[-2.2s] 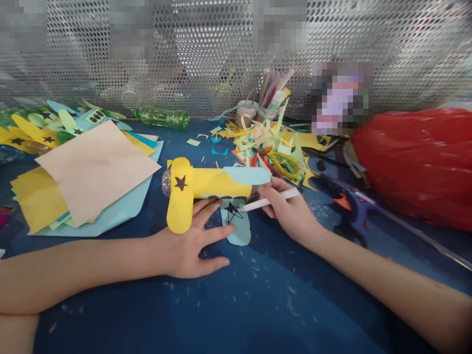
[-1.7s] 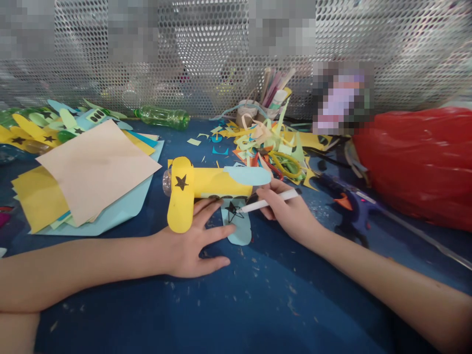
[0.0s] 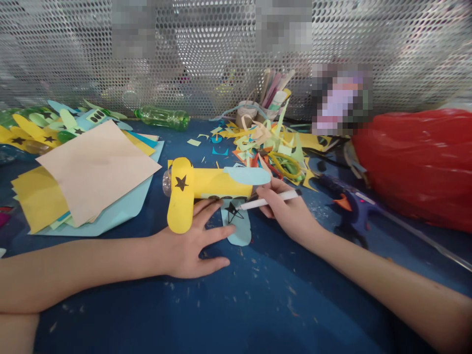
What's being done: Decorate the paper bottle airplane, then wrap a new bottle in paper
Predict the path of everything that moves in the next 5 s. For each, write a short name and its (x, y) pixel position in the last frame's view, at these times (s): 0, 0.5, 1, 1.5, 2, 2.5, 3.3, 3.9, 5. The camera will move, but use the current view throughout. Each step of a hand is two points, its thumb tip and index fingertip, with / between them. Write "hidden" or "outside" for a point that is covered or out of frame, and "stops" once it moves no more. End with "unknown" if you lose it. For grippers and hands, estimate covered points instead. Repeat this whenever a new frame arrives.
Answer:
right hand: (256, 187)/(269, 199) (255, 188)/(269, 200) (256, 189)/(270, 200) (256, 187)/(270, 200) (257, 187)/(270, 199) (255, 189)/(271, 201) (257, 189)/(264, 202) (247, 196)/(261, 203) (245, 198)/(261, 205)

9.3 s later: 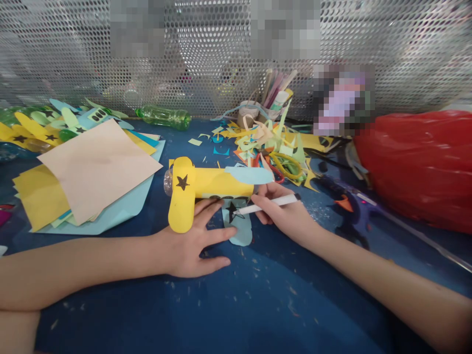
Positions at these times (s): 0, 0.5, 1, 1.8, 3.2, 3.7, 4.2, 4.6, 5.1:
right hand: (248, 196)/(263, 204) (246, 197)/(262, 205) (249, 196)/(264, 202) (250, 195)/(264, 202) (252, 196)/(266, 203) (258, 192)/(275, 201) stops

